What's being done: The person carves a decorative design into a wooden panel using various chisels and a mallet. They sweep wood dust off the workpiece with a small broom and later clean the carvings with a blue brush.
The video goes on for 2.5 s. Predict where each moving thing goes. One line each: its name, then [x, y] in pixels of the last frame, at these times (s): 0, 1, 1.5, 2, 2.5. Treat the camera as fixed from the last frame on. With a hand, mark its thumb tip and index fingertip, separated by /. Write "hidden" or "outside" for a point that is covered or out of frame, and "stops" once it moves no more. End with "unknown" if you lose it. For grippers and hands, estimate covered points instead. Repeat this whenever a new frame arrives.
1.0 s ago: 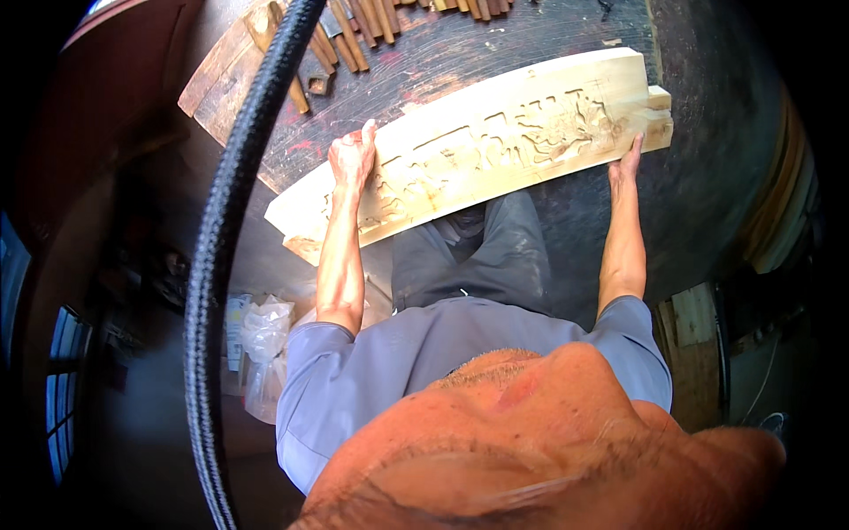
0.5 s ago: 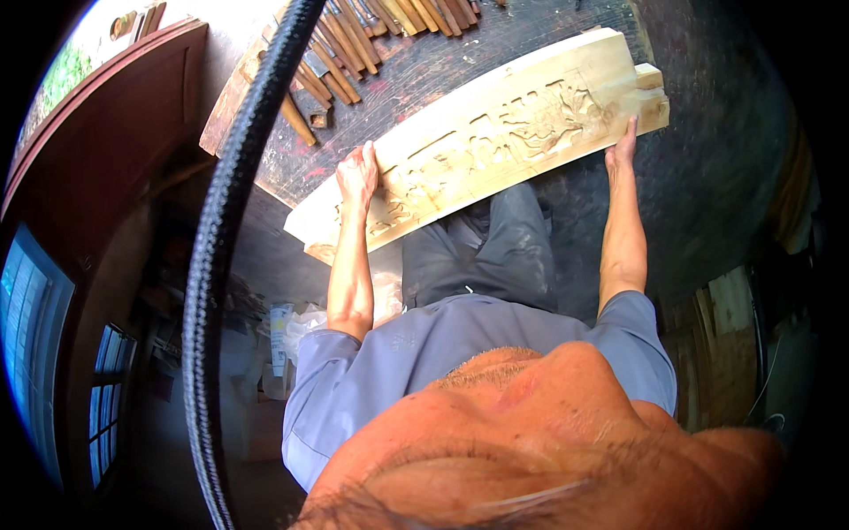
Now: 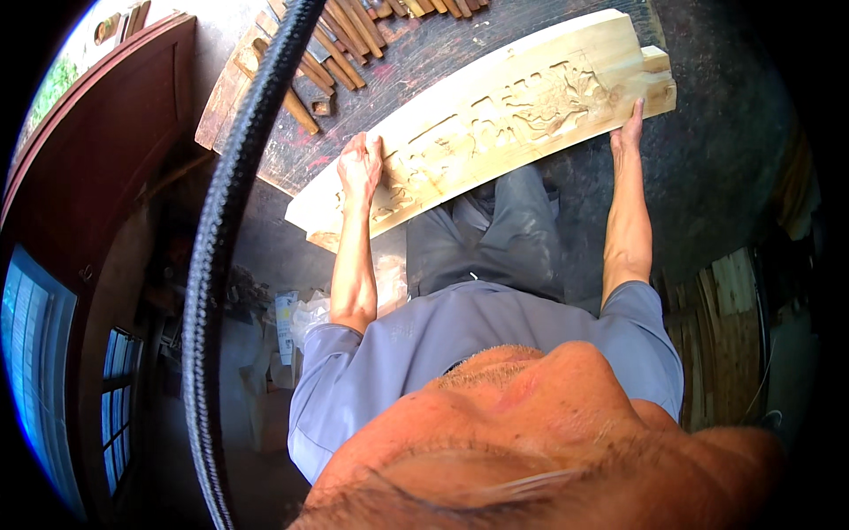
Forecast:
carved wooden panel: [480, 125] [481, 132] [474, 127] [456, 136] [465, 140]
left hand: [376, 139]/[367, 141] [376, 140]/[366, 139] [379, 137]/[368, 134] [380, 132]/[370, 132] [364, 119]/[358, 120]
right hand: [640, 99]/[626, 92] [626, 103]/[620, 115] [566, 72]/[593, 55] [564, 71]/[591, 57] [577, 60]/[620, 45]

